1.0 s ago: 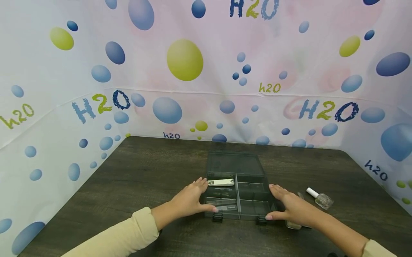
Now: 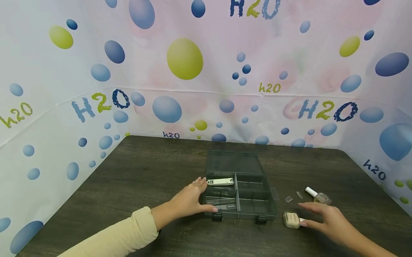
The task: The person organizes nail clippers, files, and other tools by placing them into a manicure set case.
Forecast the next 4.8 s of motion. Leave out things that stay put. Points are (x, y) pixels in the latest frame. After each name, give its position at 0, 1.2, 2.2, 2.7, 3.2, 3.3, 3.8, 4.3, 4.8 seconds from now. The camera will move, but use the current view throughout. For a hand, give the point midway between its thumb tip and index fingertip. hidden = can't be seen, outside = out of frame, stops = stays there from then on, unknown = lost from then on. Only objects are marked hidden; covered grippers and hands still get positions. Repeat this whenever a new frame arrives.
beige nail polish bottle: (295, 221) (296, 221) (291, 216) (276, 206) (258, 202) (256, 201) (251, 201) stops
right hand: (299, 216) (306, 228) (301, 220) (287, 210) (267, 204) (263, 203) (258, 203) (259, 207) (257, 202)

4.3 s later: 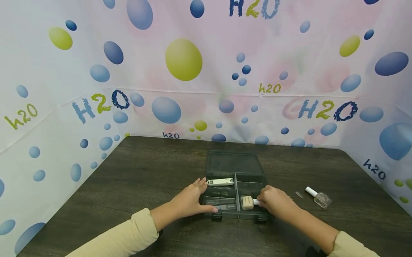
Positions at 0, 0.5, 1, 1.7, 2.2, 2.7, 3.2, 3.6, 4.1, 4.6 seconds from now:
right hand: (259, 207) (257, 202) (274, 185) (305, 182) (319, 186) (326, 196) (325, 201) (326, 202) (328, 203) (325, 200)

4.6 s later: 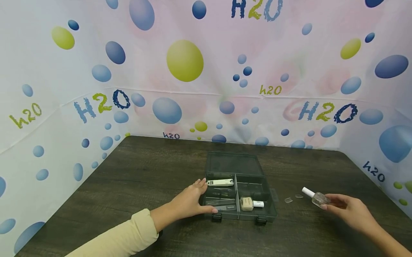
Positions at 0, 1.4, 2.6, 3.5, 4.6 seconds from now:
clear nail polish bottle: (317, 198) (279, 196) (262, 207) (258, 210) (259, 210)
right hand: (324, 201) (285, 197) (263, 206) (265, 211) (280, 187)

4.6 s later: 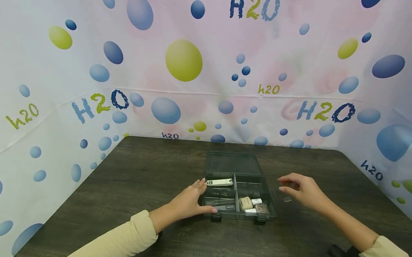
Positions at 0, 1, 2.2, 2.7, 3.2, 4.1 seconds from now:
clear artificial nail tip: (287, 199) (288, 198) (285, 195) (278, 187) (261, 182) (245, 185)
right hand: (279, 186) (289, 203) (286, 200) (281, 191) (264, 185) (246, 188)

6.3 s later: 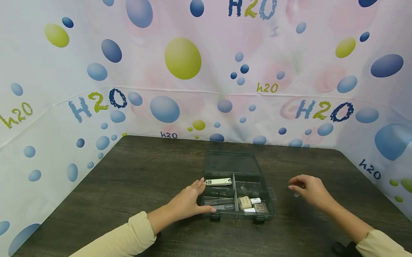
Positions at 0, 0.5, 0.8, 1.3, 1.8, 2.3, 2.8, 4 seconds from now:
clear artificial nail tip: (297, 195) (297, 195) (296, 194) (296, 193) (295, 193) (294, 192) (293, 190) (277, 180)
right hand: (290, 188) (299, 195) (298, 196) (299, 197) (298, 197) (296, 197) (295, 195) (278, 183)

